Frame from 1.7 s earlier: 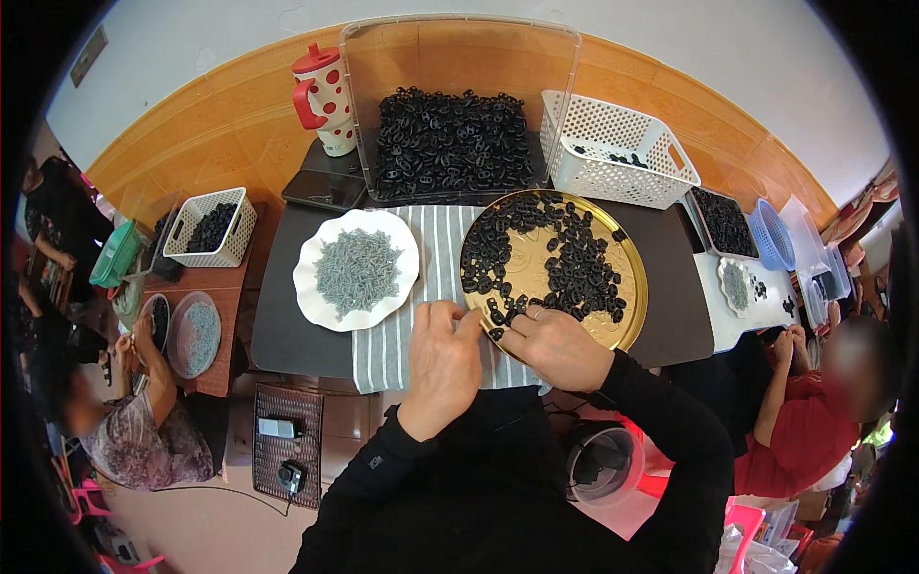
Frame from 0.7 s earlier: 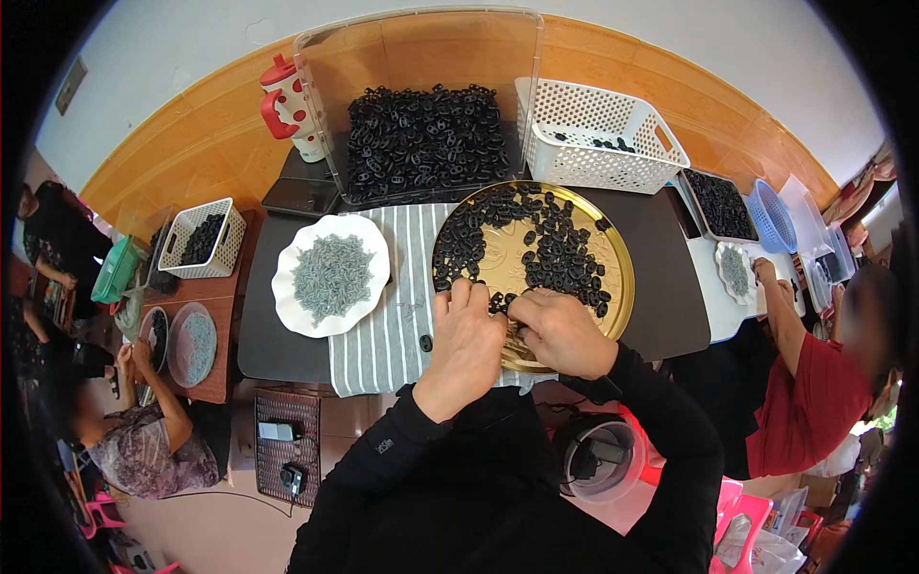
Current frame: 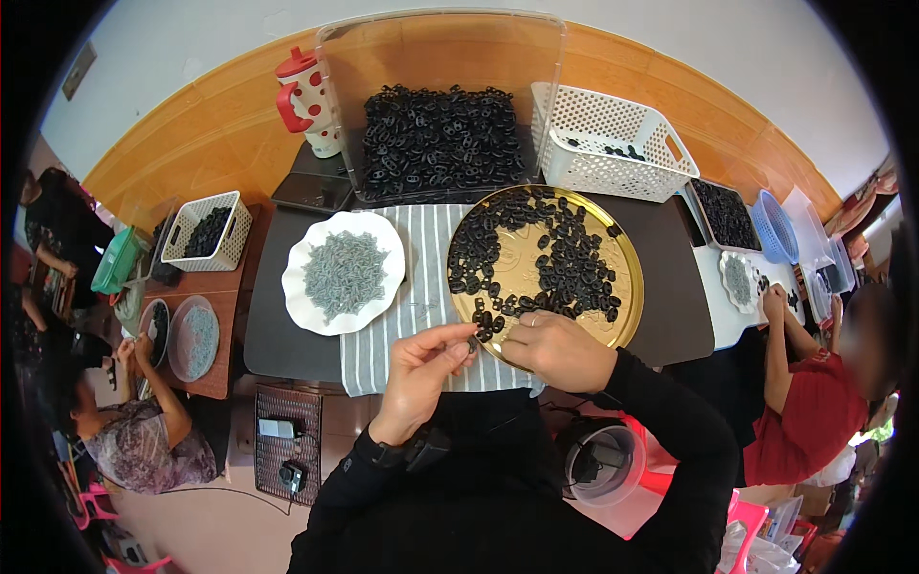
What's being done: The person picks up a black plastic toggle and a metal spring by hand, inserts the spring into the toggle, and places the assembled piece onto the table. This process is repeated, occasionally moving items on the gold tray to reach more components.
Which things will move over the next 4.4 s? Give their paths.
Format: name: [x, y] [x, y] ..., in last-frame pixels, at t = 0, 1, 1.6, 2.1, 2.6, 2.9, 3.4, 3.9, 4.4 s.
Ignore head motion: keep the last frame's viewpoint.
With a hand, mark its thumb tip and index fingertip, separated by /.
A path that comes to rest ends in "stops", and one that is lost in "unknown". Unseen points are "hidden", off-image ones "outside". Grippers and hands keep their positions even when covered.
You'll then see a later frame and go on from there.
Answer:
black plastic toggle piece: [472, 343] [466, 352] [465, 352] [466, 357] [470, 359] stops
small metal spring: [472, 346] [466, 355] [466, 355] [466, 360] [470, 362] stops
left hand: [464, 345]/[472, 326] [458, 358]/[467, 340] [457, 359]/[467, 342] [458, 363]/[468, 346] [463, 366]/[472, 344] [467, 369]/[475, 348] [467, 374]/[474, 354] stops
right hand: [523, 359]/[516, 349] [525, 335]/[517, 330] [515, 349]/[514, 339] [512, 355]/[506, 352] [484, 368]/[483, 361] stops

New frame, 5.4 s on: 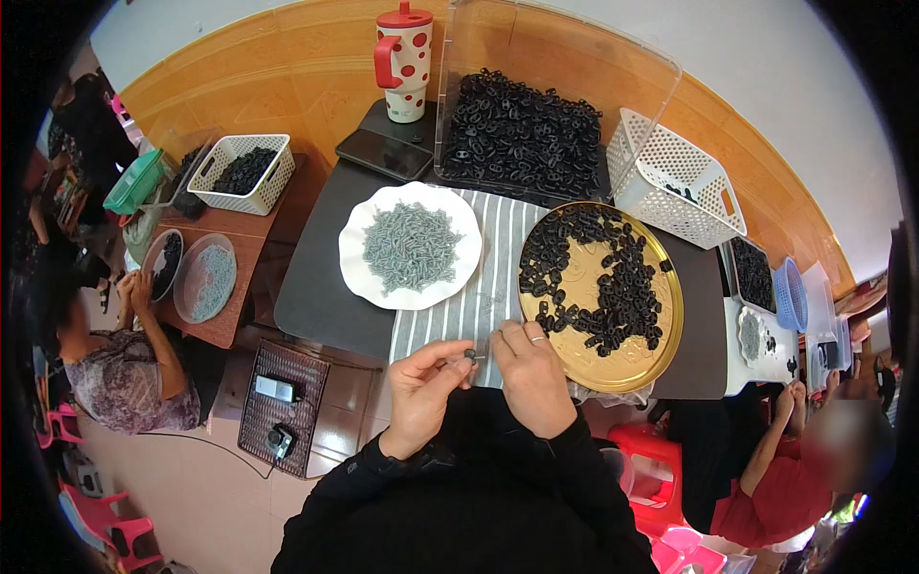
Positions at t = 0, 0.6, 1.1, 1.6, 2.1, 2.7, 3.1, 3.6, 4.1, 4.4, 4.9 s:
black plastic toggle piece: [471, 354] [502, 364] [501, 359] [505, 362] [504, 366] [503, 370] [505, 372] [509, 372] [510, 373] [512, 377] [513, 384]
black plastic toggle piece: hidden [526, 355] [514, 361] [529, 358] [527, 364] [523, 367] [524, 369] [520, 371] [522, 372] [522, 375] [521, 384]
small metal spring: [478, 356] [507, 366] [509, 365] [511, 364] [510, 366] [508, 372] [511, 374] hidden hidden hidden hidden
left hand: [464, 362]/[469, 341] [494, 368]/[499, 357] [493, 363]/[500, 354] [498, 367]/[503, 356] [499, 369]/[502, 359] [499, 373]/[501, 364] [501, 374]/[505, 366] [502, 375]/[506, 366] [505, 378]/[511, 366] [505, 382]/[511, 370] [504, 388]/[511, 380]
right hand: [510, 362]/[499, 335] [535, 354]/[531, 341] [517, 369]/[507, 351] [533, 364]/[528, 344] [531, 370]/[524, 348] [529, 370]/[522, 352] [527, 372]/[521, 355] [525, 374]/[522, 356] [528, 375]/[525, 365] [530, 377]/[527, 366] [529, 385]/[525, 377]

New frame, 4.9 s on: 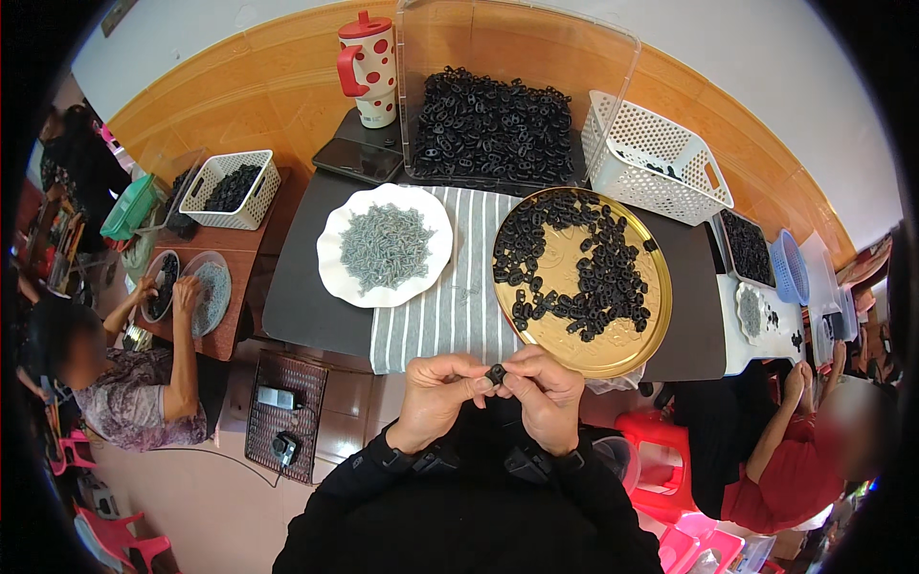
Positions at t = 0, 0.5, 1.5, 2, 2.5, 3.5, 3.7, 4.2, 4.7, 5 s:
black plastic toggle piece: [492, 375] [495, 384] [477, 346] [477, 350] [487, 341] [522, 368] hidden hidden hidden hidden
black plastic toggle piece: [497, 373] [498, 383] [479, 345] [479, 349] [489, 340] [522, 365] hidden hidden hidden hidden
left hand: [484, 379]/[490, 371] [489, 387]/[492, 383] [471, 356]/[478, 333] [475, 356]/[481, 341] [474, 347]/[485, 336] [494, 370]/[504, 352] [484, 367]/[495, 348] outside [472, 418]/[492, 400] [467, 351]/[479, 333]
right hand: [509, 374]/[503, 367] [509, 384]/[505, 376] [491, 369]/[492, 352] [486, 383]/[487, 366] [501, 354]/[502, 343] [531, 375]/[530, 353] [632, 245]/[633, 227] [573, 284]/[565, 271] [552, 298]/[547, 292] [545, 310]/[542, 302]

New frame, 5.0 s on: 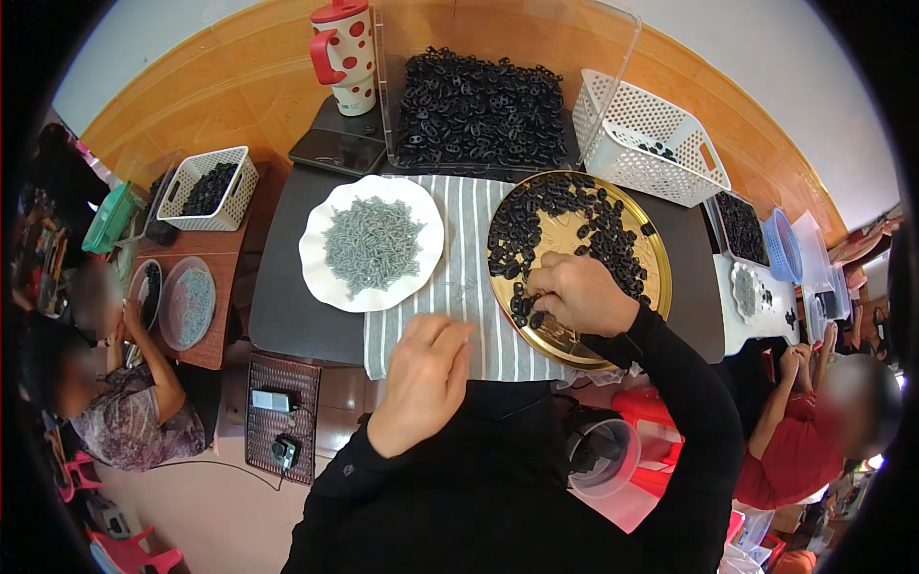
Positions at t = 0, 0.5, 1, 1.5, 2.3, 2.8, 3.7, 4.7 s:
small metal spring: hidden hidden hidden hidden hidden hidden [473, 331] [501, 346]
left hand: [465, 354]/[477, 334] [455, 315]/[458, 298] [461, 313]/[458, 302] [456, 314]/[456, 307] [448, 315]/[448, 309] [450, 315]/[449, 314] [462, 334]/[464, 334] [490, 349]/[498, 346]
right hand: [543, 302]/[540, 294] [556, 306]/[559, 298] [534, 368]/[525, 358] [502, 375]/[498, 358] [516, 369]/[507, 356] [511, 352]/[507, 346] [488, 337]/[487, 334] [514, 345]/[513, 332]

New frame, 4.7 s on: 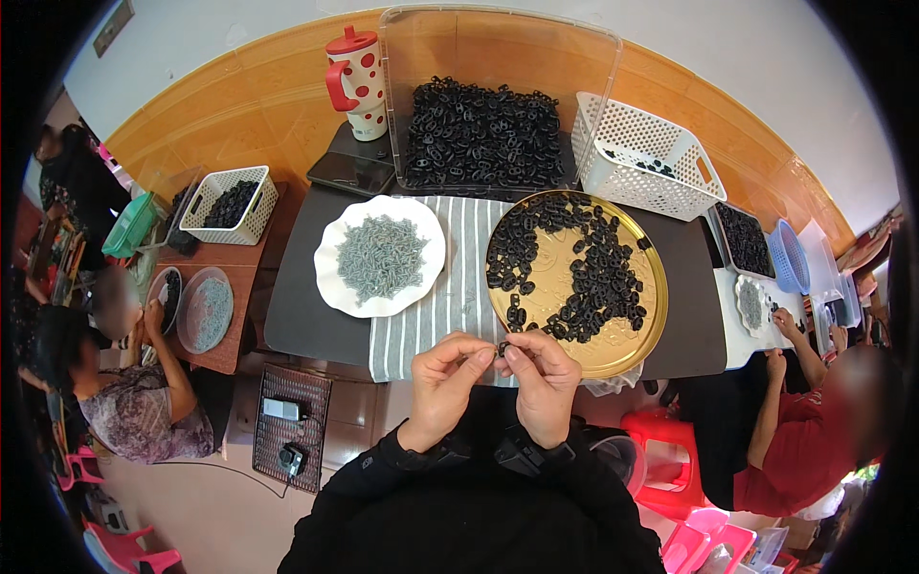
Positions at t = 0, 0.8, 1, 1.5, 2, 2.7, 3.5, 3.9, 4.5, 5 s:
black plastic toggle piece: [503, 349] [504, 354] [504, 352] [517, 357] [536, 371] [572, 359] [536, 367] [523, 364] [508, 359] [504, 362]
black plastic toggle piece: hidden hidden hidden hidden hidden hidden [484, 348] [468, 337] [486, 341] [493, 346]
left hand: [487, 353]/[495, 350] [493, 359]/[498, 353] [496, 359]/[500, 352] [510, 366]/[514, 353] [523, 372]/[528, 364] [529, 337]/[520, 331] [490, 354]/[505, 341] [470, 344]/[480, 323] [480, 347]/[490, 329] [481, 349]/[486, 337]
right hand: [510, 350]/[508, 337] [510, 355]/[512, 344] [512, 354]/[513, 346] [524, 364]/[529, 350] [534, 379]/[543, 360] [566, 368]/[578, 348] [534, 375]/[541, 353] [520, 373]/[525, 349] [509, 370]/[514, 347] [507, 368]/[513, 348]

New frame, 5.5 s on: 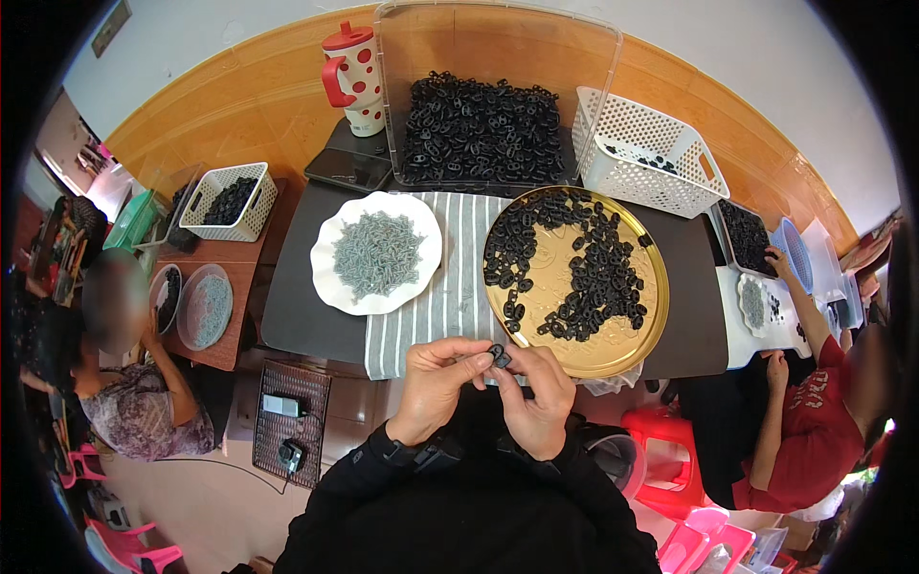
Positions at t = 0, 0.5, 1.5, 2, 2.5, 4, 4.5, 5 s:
black plastic toggle piece: [503, 360] [500, 366] [500, 365] [505, 361] [502, 367] [513, 377] [653, 98] hidden
black plastic toggle piece: [495, 350] [497, 353] [498, 353] [502, 354] [498, 364] [512, 374] [653, 98] hidden
left hand: [486, 359]/[490, 345] [484, 358]/[489, 347] [485, 361]/[490, 350] [489, 360]/[494, 350] [488, 366]/[494, 359] [499, 392]/[508, 368] [480, 369]/[489, 351] [482, 426]/[507, 401]
right hand: [499, 369]/[509, 351] [498, 373]/[511, 361] [501, 371]/[510, 359] [510, 367]/[514, 345] [504, 373]/[501, 349] [513, 388]/[515, 366] [672, 141]/[674, 127] [571, 233]/[562, 224]

